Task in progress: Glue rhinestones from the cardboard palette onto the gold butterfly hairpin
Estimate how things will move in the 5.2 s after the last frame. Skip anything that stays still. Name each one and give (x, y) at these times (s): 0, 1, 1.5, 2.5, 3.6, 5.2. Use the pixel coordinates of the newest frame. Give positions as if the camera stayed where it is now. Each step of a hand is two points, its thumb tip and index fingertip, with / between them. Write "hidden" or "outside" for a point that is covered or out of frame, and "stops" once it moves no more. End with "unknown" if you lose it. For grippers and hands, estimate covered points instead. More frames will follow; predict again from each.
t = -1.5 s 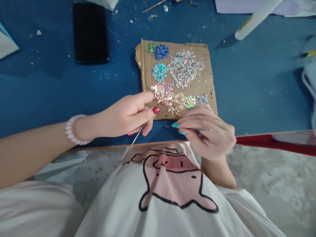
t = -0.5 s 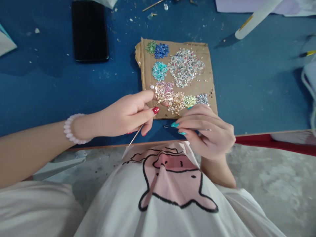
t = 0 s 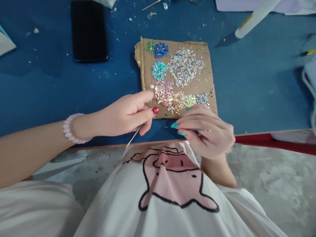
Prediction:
gold butterfly hairpin: (150, 115) (149, 118) (144, 134) (143, 132) (159, 122) (155, 115)
metal tweezers: (189, 128) (196, 132) (199, 134) (207, 140) (203, 126) (170, 120)
left hand: (156, 112)/(145, 112) (156, 117)/(149, 118) (156, 131)/(150, 138) (158, 127)/(151, 133) (162, 126)/(161, 138) (166, 111)/(164, 123)
right hand: (177, 128)/(177, 131) (183, 133)/(180, 132) unknown

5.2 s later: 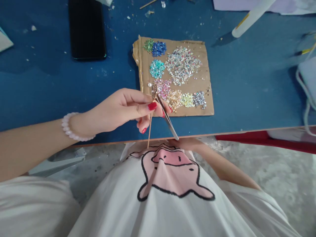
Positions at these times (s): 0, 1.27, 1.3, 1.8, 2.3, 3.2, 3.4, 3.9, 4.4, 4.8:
gold butterfly hairpin: (152, 112) (136, 85) (136, 85) (150, 110) (148, 115) (145, 119) stops
metal tweezers: (167, 117) (150, 84) (150, 84) (171, 110) (224, 129) (206, 122) (201, 120) (203, 120) (201, 119) (200, 120)
left hand: (162, 108)/(161, 120) (139, 71)/(143, 83) (139, 71)/(143, 84) (160, 101)/(158, 112) (163, 111)/(157, 123) (155, 117)/(149, 125) (154, 119)/(150, 124) (154, 120)/(149, 130) stops
right hand: (165, 142)/(164, 136) (171, 98)/(166, 100) (172, 97)/(166, 100) (167, 116)/(163, 112) (216, 141)/(225, 140) (182, 122)/(189, 125) (184, 120)/(185, 119) (187, 121)/(189, 124) stops

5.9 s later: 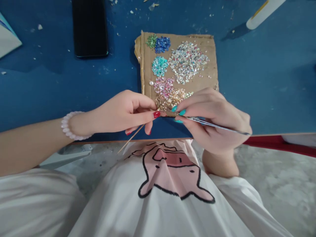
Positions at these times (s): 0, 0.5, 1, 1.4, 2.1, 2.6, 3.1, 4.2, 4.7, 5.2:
gold butterfly hairpin: (147, 122) (146, 122) (145, 122) (145, 122) (146, 121) (143, 105) (144, 108) stops
metal tweezers: (207, 123) (204, 122) (202, 122) (203, 123) (201, 121) (198, 61) (191, 68) (194, 71) stops
left hand: (157, 119)/(154, 125) (156, 117)/(156, 125) (157, 118)/(154, 125) (157, 117)/(153, 126) (159, 115)/(149, 128) (156, 91)/(150, 107) (155, 97)/(149, 111) (153, 97)/(151, 109) stops
right hand: (175, 116)/(179, 121) (175, 115)/(178, 119) (175, 115)/(174, 119) (175, 116)/(175, 120) (177, 116)/(178, 120) (176, 71)/(174, 73) (171, 77)/(171, 77) (170, 81)/(172, 78) stops

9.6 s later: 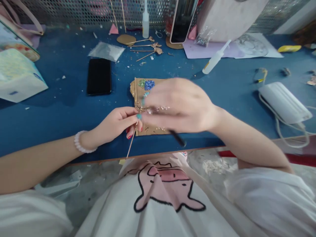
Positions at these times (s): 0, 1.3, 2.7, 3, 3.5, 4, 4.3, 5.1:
metal tweezers: (170, 130) (167, 112) (169, 108) (169, 108) (169, 107) (169, 106) stops
left hand: (142, 116)/(143, 123) (143, 120)/(145, 125) (143, 121)/(144, 126) (143, 121)/(145, 126) (145, 122)/(147, 125) stops
right hand: (146, 121)/(140, 120) (162, 118)/(160, 120) (161, 114)/(161, 117) (161, 115)/(160, 116) (161, 115)/(160, 116) (162, 112)/(160, 113) stops

